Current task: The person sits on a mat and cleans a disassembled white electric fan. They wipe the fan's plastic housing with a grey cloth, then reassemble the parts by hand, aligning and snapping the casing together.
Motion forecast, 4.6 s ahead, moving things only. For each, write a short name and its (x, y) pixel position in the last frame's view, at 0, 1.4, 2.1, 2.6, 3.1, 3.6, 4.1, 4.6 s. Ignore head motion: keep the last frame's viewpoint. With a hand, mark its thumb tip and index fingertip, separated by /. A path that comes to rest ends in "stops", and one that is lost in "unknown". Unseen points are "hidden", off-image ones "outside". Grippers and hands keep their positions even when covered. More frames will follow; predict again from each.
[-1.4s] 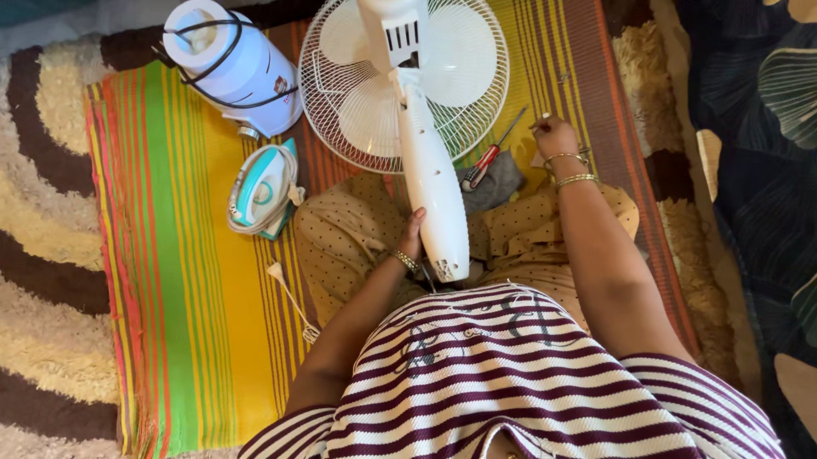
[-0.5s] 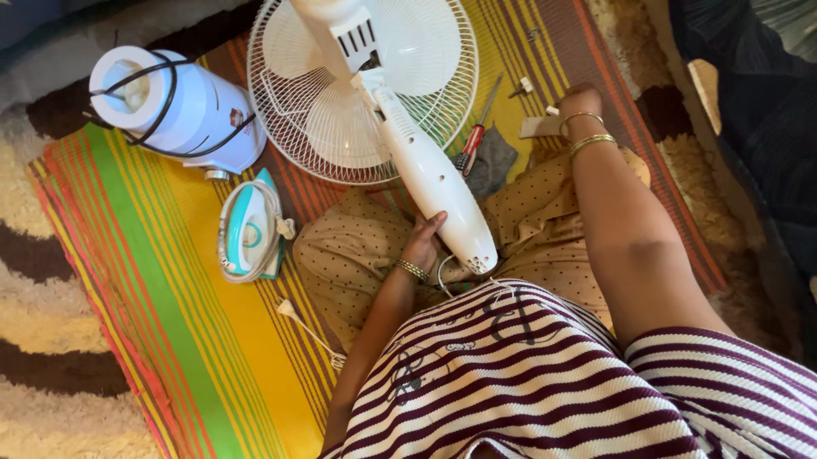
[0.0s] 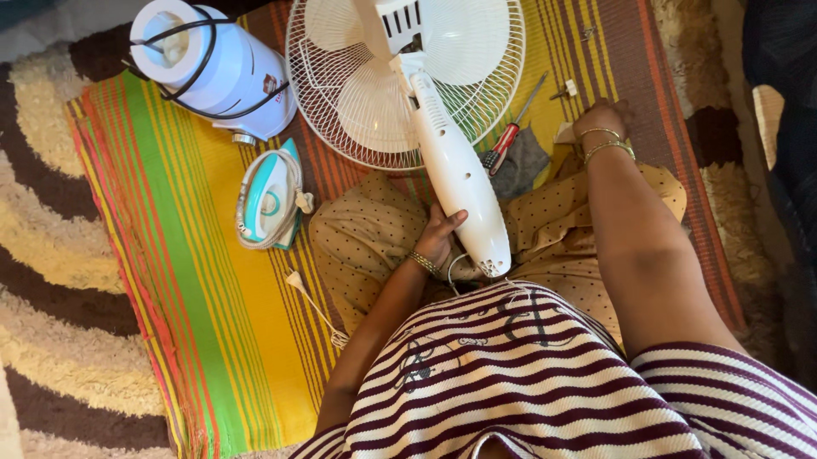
white fan housing cover: (460, 185) (399, 196) (366, 182) (360, 182) (430, 205) (433, 198) (431, 199) (446, 195)
white electric fan: (408, 74) (410, 85) (409, 87) (403, 92) (401, 83) (390, 78) (372, 80) (385, 85)
left hand: (464, 213)/(454, 197) (402, 202)/(374, 169) (367, 165)/(382, 174) (360, 166)/(376, 173) (438, 225)/(407, 182) (445, 230)/(411, 187) (409, 205)/(414, 186) (387, 107)/(388, 91)
right hand: (581, 127)/(605, 108) (490, 157)/(488, 149) (476, 181)/(465, 175) (453, 195)/(443, 194) (457, 193)/(439, 188) (468, 182)/(456, 173) (447, 170)/(447, 150) (425, 202)/(459, 150)

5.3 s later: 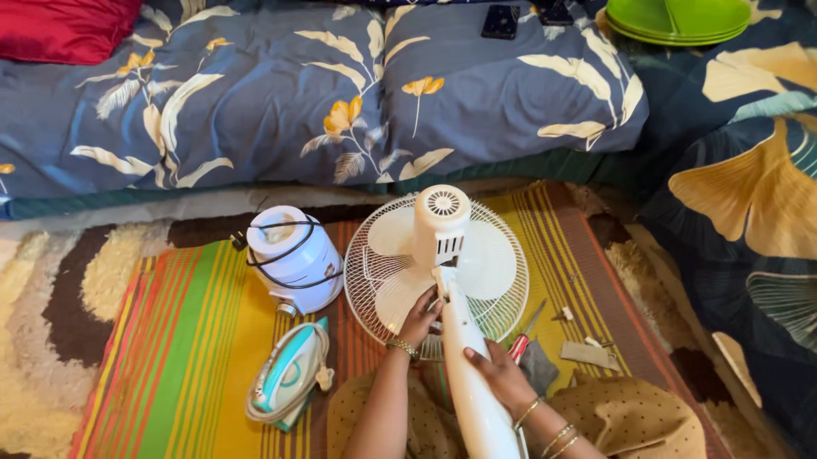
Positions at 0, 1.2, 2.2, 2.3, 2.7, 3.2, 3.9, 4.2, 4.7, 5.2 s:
white fan housing cover: (475, 376) (472, 376) (459, 380) (460, 381) (432, 377) (364, 305) (354, 266) (344, 267) (358, 234) (395, 337)
left hand: (442, 302)/(437, 284) (448, 299)/(441, 285) (443, 297)/(439, 287) (441, 297)/(438, 285) (433, 294)/(439, 281) (408, 283)/(426, 274) (398, 295)/(412, 278) (416, 289)/(406, 272) (459, 312)/(457, 302) (434, 302)/(424, 285)
right hand: (469, 350)/(475, 346) (467, 356)/(472, 337) (454, 354)/(455, 337) (457, 351)/(456, 336) (443, 330)/(442, 330) (404, 289)/(401, 293) (427, 285)/(421, 292) (421, 285)/(437, 277) (426, 260)/(418, 242) (427, 300)/(425, 278)

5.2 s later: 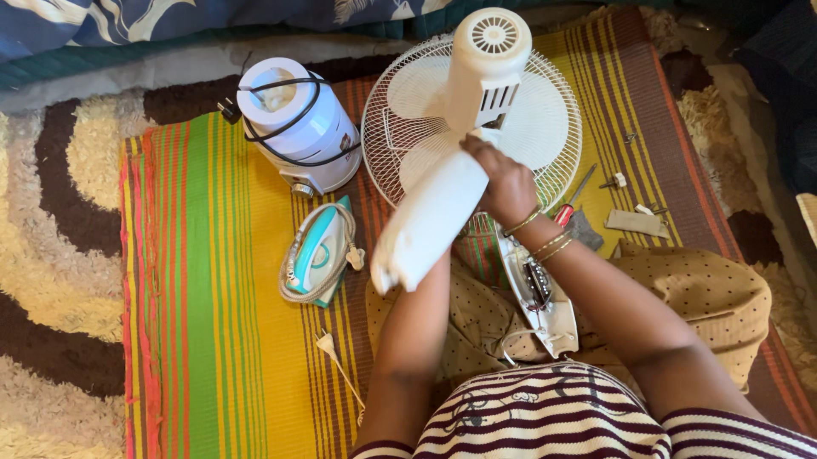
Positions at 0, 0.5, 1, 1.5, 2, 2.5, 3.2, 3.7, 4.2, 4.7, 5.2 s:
white fan housing cover: (430, 217) (422, 112) (418, 71) (459, 101) (459, 150) (429, 157) (450, 166) (458, 166) (458, 168) (475, 167) (489, 133)
white electric fan: (477, 135) (472, 140) (472, 152) (474, 150) (510, 129) stops
grey cloth: (582, 232) (582, 232) (582, 232) (582, 232) (582, 232) (582, 232) (582, 232) (583, 244) (617, 222) (722, 246) (654, 255)
left hand: (461, 174)/(447, 155) (493, 190)/(487, 171) (492, 194)/(483, 176) (477, 203)/(469, 189) (444, 192)/(490, 162) (413, 202)/(459, 166) (431, 203)/(486, 184) (437, 202)/(486, 191) (431, 197)/(483, 177) (473, 193)/(488, 168) (565, 186)/(502, 166)
right hand: (467, 170)/(464, 143) (485, 134)/(476, 111) (456, 87)/(471, 96) (506, 152)/(528, 179) (512, 190)/(513, 194) (652, 194)/(653, 191) (621, 204)/(639, 203) (575, 233)/(585, 221) (641, 195)/(632, 185) (778, 205)/(767, 196) (589, 238)/(602, 229)

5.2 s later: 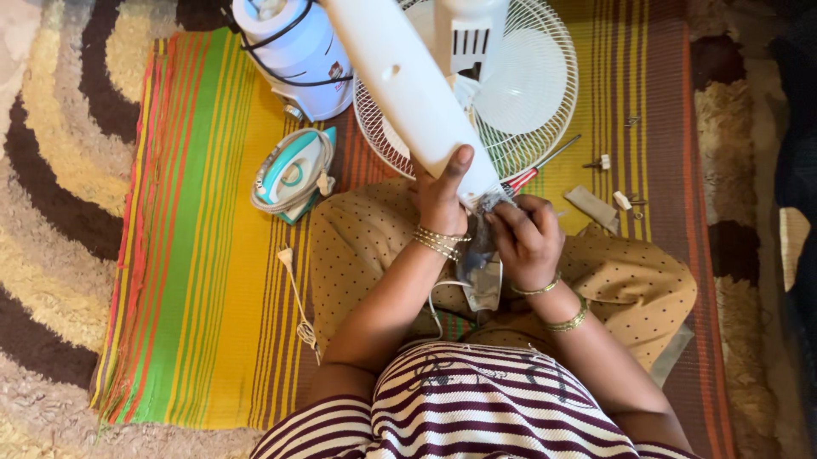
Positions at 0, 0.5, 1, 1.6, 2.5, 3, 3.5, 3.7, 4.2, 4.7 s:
white fan housing cover: (406, 89) (387, 101) (370, 134) (434, 150) (500, 157) (506, 225) (520, 223) (532, 231) (531, 228) (513, 180)
grey cloth: (483, 236) (495, 257) (498, 308) (493, 287) (590, 255) (632, 251) (606, 237) (590, 260) (618, 233) (546, 223)
left hand: (463, 157)/(430, 127) (466, 169)/(450, 141) (463, 173)/(481, 201) (376, 172)/(491, 128) (416, 228)/(509, 223) (454, 254)/(497, 261) (481, 267)/(499, 238) (494, 279)/(504, 238) (506, 277)/(503, 234) (490, 251)/(458, 189)
right hand: (493, 215)/(504, 208) (484, 228)/(494, 228) (523, 277)/(536, 268) (521, 254)/(535, 247) (671, 193)/(639, 200) (686, 219)/(663, 187) (635, 184)/(648, 172) (626, 185)/(636, 174) (690, 169)/(706, 165) (536, 199)/(550, 191)

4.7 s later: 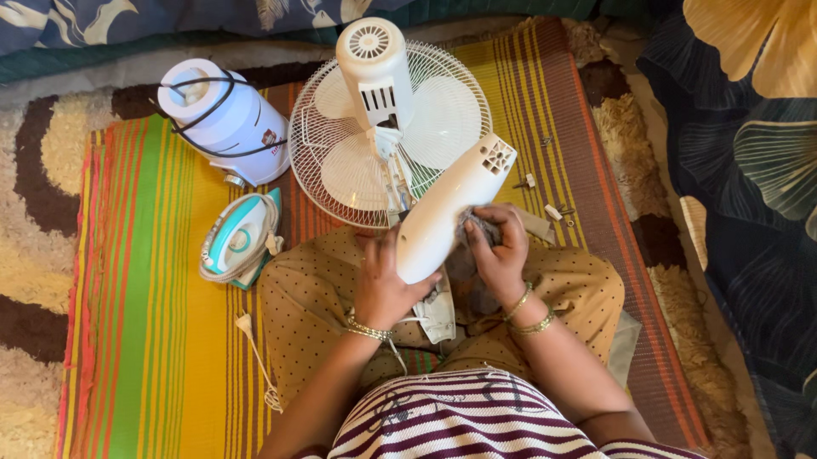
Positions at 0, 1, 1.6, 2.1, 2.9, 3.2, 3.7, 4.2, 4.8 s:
white fan housing cover: (449, 210) (439, 215) (446, 214) (453, 213) (443, 213) (442, 211) (451, 215) (464, 238) (465, 257)
grey cloth: (472, 249) (489, 270) (467, 259) (495, 251) (477, 242) (470, 250) (466, 255) (517, 243) (554, 225)
left hand: (440, 280)/(400, 226) (413, 278)/(381, 232) (413, 282)/(386, 228) (421, 282)/(393, 229) (425, 278)/(385, 229) (418, 279)/(390, 225) (427, 286)/(399, 229) (432, 302)/(405, 244) (433, 304)/(402, 259)
right hand: (469, 225)/(480, 217) (417, 273)/(425, 270) (408, 274)/(412, 272) (439, 266)/(436, 270) (465, 224)/(473, 220) (425, 258)/(438, 262) (444, 243)/(455, 255) (548, 199)/(560, 196) (545, 237)/(554, 210)

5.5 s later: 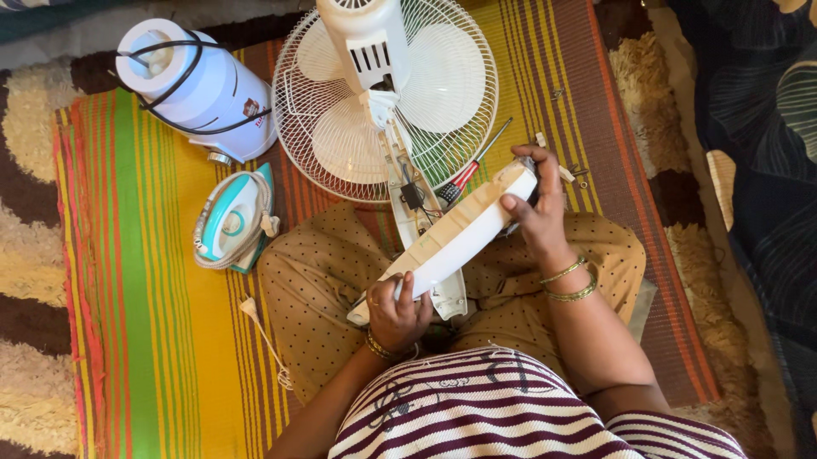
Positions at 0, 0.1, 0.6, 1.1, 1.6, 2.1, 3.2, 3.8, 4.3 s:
white fan housing cover: (453, 240) (454, 240) (458, 239) (460, 240) (463, 238) (471, 242) (354, 195) (351, 188) (330, 174)
grey cloth: (517, 204) (518, 205) (512, 167) (509, 168) (510, 168) (517, 171) (489, 204) (512, 239) (357, 266)
left hand: (424, 289)/(408, 273) (426, 290)/(413, 275) (433, 299)/(439, 288) (436, 314)/(446, 293) (433, 308)/(441, 288) (432, 274)/(430, 234) (321, 217)/(361, 195) (333, 226)/(359, 201) (326, 235)/(380, 205)
right hand: (509, 200)/(521, 153) (513, 193)/(517, 153) (531, 182)/(509, 150) (532, 183)/(505, 155) (531, 184)/(506, 156) (541, 189)/(519, 158) (532, 175)/(521, 143) (569, 205)/(566, 181) (361, 218)/(377, 224)

